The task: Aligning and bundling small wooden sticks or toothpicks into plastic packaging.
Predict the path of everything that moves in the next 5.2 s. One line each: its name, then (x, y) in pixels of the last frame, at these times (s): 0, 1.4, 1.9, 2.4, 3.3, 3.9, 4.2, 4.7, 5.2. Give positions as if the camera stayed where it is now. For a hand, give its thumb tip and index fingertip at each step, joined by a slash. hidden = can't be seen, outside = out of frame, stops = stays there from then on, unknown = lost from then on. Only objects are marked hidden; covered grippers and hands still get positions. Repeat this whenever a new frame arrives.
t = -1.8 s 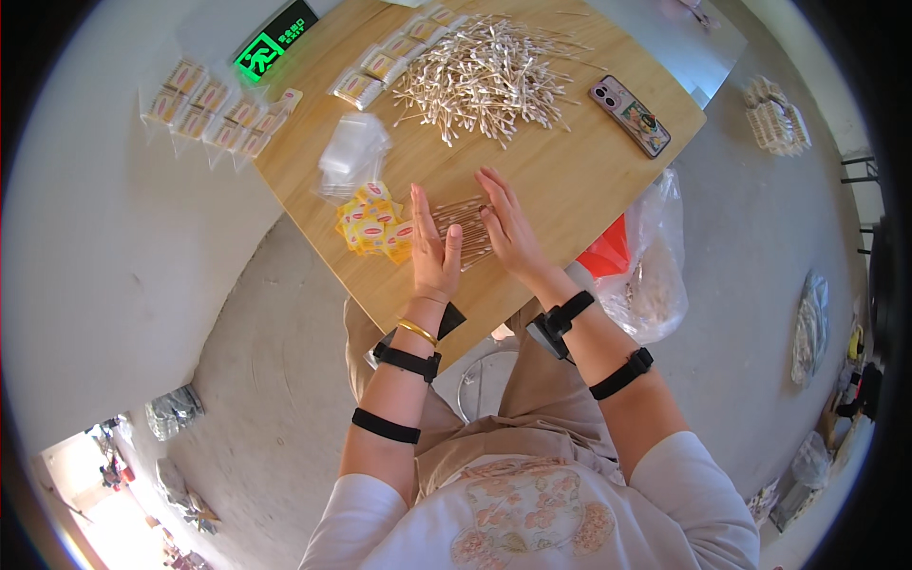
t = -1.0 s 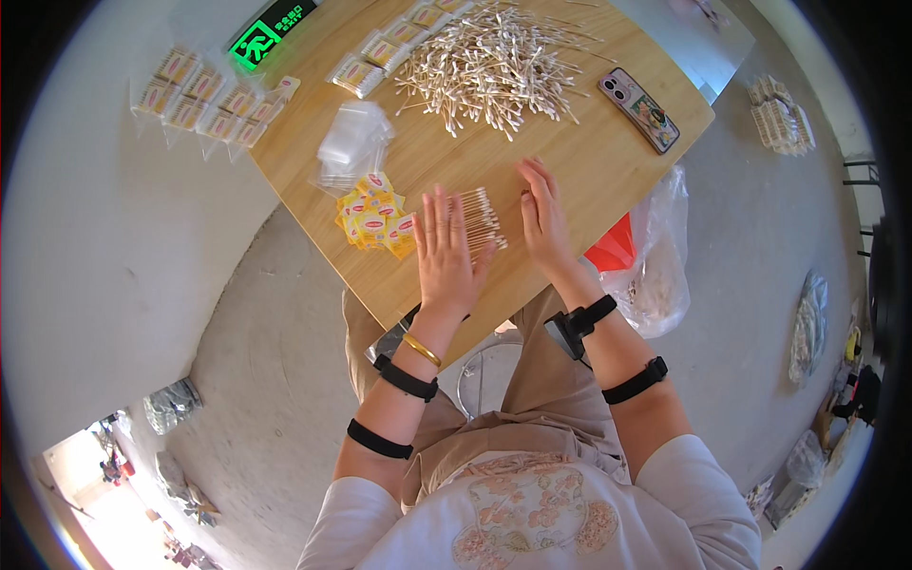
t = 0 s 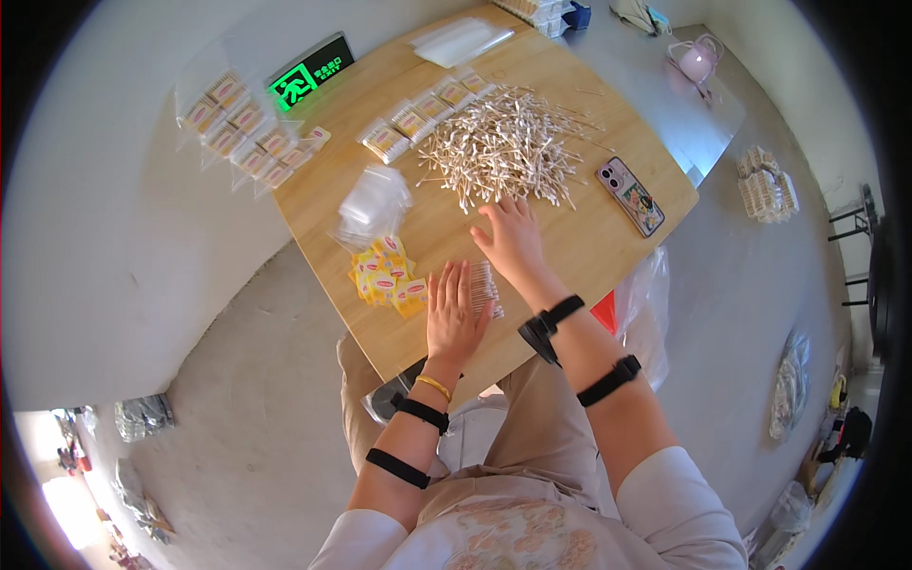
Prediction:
right hand: (477, 228)/(489, 216) (486, 237)/(484, 233) (503, 238)/(501, 235) (495, 236)/(494, 234) (505, 263)/(505, 256) (495, 251)/(497, 247) (499, 251)/(498, 246) (472, 201)/(488, 191) (484, 245)/(488, 240)

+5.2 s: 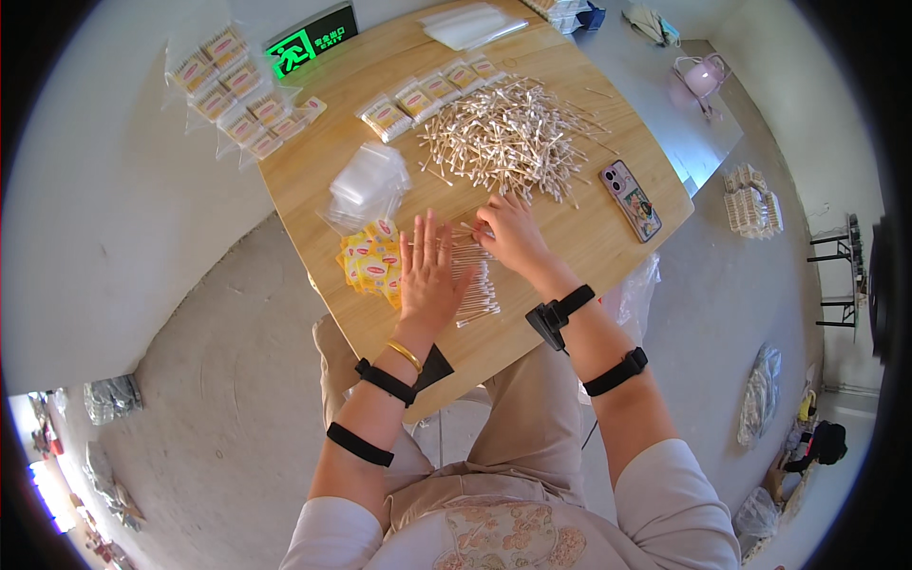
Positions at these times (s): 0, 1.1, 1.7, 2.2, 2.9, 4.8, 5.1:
single cotton swab: hidden hidden hidden (458, 221) (595, 296) hidden hidden
left hand: (468, 265)/(449, 220) (474, 259)/(459, 214) (453, 249)/(446, 212) (429, 260)/(437, 222) unknown
right hand: (478, 235)/(482, 230) (492, 228)/(491, 223) (503, 239)/(501, 237) (477, 232)/(476, 229) (605, 312)/(606, 308) (432, 180)/(429, 165) (437, 184)/(436, 171)

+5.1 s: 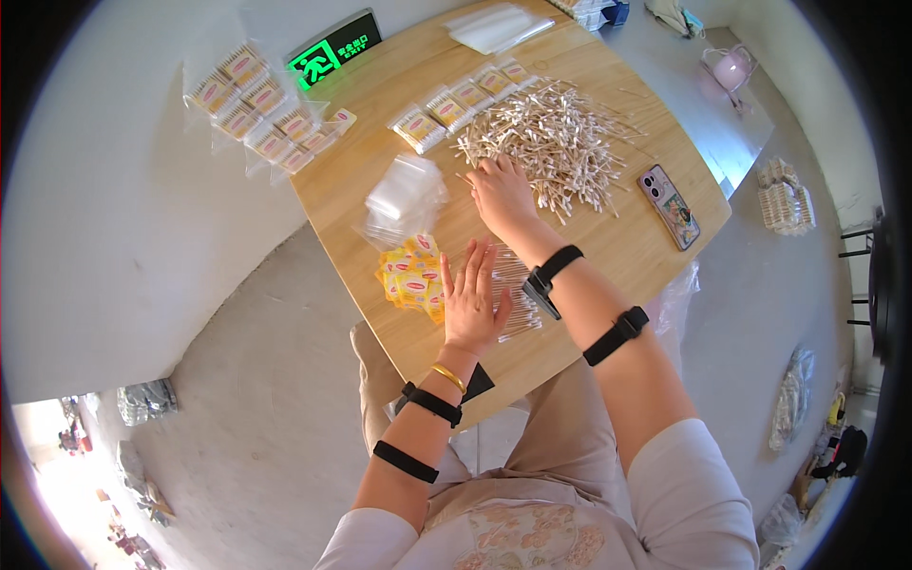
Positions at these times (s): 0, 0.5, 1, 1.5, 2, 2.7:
small bunch of cotton swabs: (466, 180) (499, 221) (489, 225) (490, 232) (497, 231) (497, 231)
left hand: (504, 290)/(494, 246) (491, 258)/(482, 219) (460, 216)/(470, 210) (452, 214)/(451, 212) (478, 247)/(477, 234) (467, 243)/(464, 240)
right hand: (476, 193)/(474, 180) (523, 235)/(515, 226) (504, 229)/(508, 217) (510, 231)/(512, 229) (542, 240)/(543, 231) (534, 222)/(533, 221)

